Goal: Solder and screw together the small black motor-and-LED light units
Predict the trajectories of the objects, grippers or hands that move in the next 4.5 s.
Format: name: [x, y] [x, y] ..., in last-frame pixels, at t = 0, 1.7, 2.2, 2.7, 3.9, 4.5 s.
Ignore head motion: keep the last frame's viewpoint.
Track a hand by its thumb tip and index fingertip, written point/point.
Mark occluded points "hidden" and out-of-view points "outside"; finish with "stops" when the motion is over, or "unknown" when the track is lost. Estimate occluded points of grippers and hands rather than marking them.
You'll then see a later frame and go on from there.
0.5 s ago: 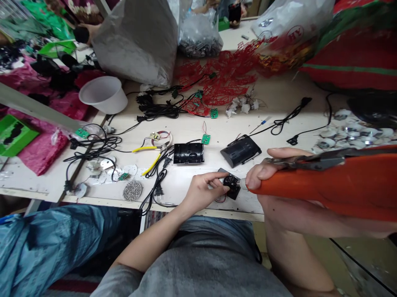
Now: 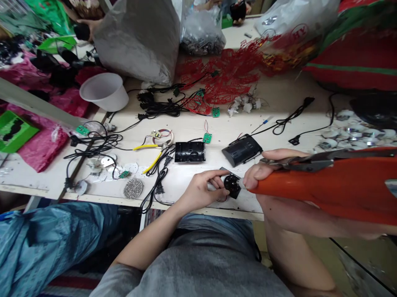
motor and LED disc assembly with circuit board and cord: [231, 184] [229, 183] [231, 183] [220, 178] [201, 171] [188, 179]
black plastic housing half: [190, 152] [190, 152] [190, 152] [190, 152] [187, 174] [184, 187]
left hand: [229, 193]/[229, 173] [232, 198]/[233, 176] [232, 198]/[233, 175] [227, 198]/[222, 175] [192, 185]/[182, 163] [195, 190]/[177, 171]

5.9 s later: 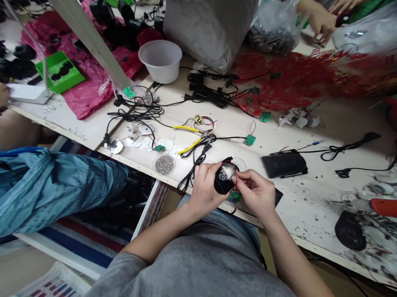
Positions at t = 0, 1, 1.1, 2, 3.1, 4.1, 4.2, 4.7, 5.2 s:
motor and LED disc assembly with circuit board and cord: [227, 172] [227, 174] [228, 174] [230, 167] [227, 163] [230, 163] [230, 163] [226, 164] [225, 161]
black plastic housing half: [222, 180] [226, 178] [227, 178] [233, 164] [228, 158] [232, 159] [232, 159] [227, 159] [225, 157]
left hand: [233, 185]/[223, 163] [233, 185]/[225, 160] [232, 184]/[225, 160] [221, 166]/[226, 158] [216, 169]/[222, 168] [226, 183]/[229, 169] [222, 180]/[228, 171] [222, 177]/[224, 173] [223, 177]/[225, 173]
right hand: [234, 177]/[234, 180] [240, 176]/[232, 172] [240, 176]/[233, 172] [244, 184]/[244, 180] [234, 173]/[225, 170] [242, 182]/[240, 172] [240, 189]/[238, 181] [241, 180]/[243, 174] [238, 178]/[235, 179]

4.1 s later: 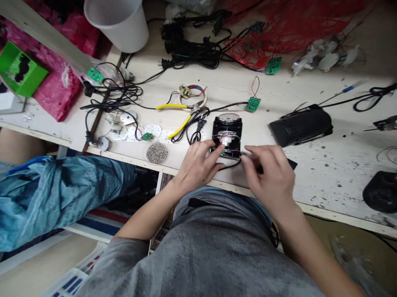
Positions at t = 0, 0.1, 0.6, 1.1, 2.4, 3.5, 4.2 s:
left hand: [225, 163]/[226, 147] [221, 160]/[226, 149] [219, 158]/[222, 152] [221, 158]/[223, 152] [213, 155]/[222, 153] [213, 153]/[215, 150] [217, 155]/[222, 150]
right hand: [243, 159]/[239, 149] [241, 168]/[238, 159] [241, 157]/[244, 150] [238, 156]/[235, 156] [232, 161]/[229, 157] [221, 145]/[217, 148] [231, 147]/[222, 144]

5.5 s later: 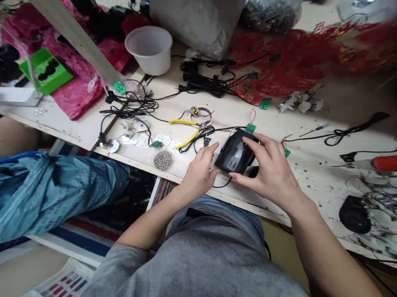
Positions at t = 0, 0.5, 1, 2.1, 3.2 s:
black plastic housing half: [220, 157] [222, 155] [221, 157] [231, 153] [212, 142]
black plastic housing cover: [236, 152] [236, 153] [236, 153] [240, 152] [202, 150]
left hand: [215, 168]/[220, 143] [215, 166]/[223, 142] [216, 167]/[224, 142] [245, 160]/[229, 126] [201, 154]/[199, 142]
right hand: [232, 170]/[243, 137] [231, 170]/[238, 139] [230, 170]/[237, 139] [232, 177]/[240, 143] [199, 170]/[216, 139]

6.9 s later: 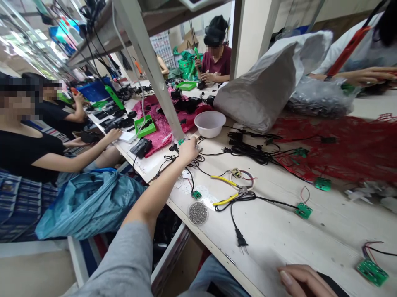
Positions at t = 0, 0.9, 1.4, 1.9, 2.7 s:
motor and LED disc assembly with circuit board and cord: [184, 143] [205, 146] [279, 207] [276, 215] outside
left hand: [196, 148]/[196, 141] [197, 117]/[199, 111] [298, 171]/[304, 163] [311, 192]/[306, 187] [241, 229]/[247, 239]

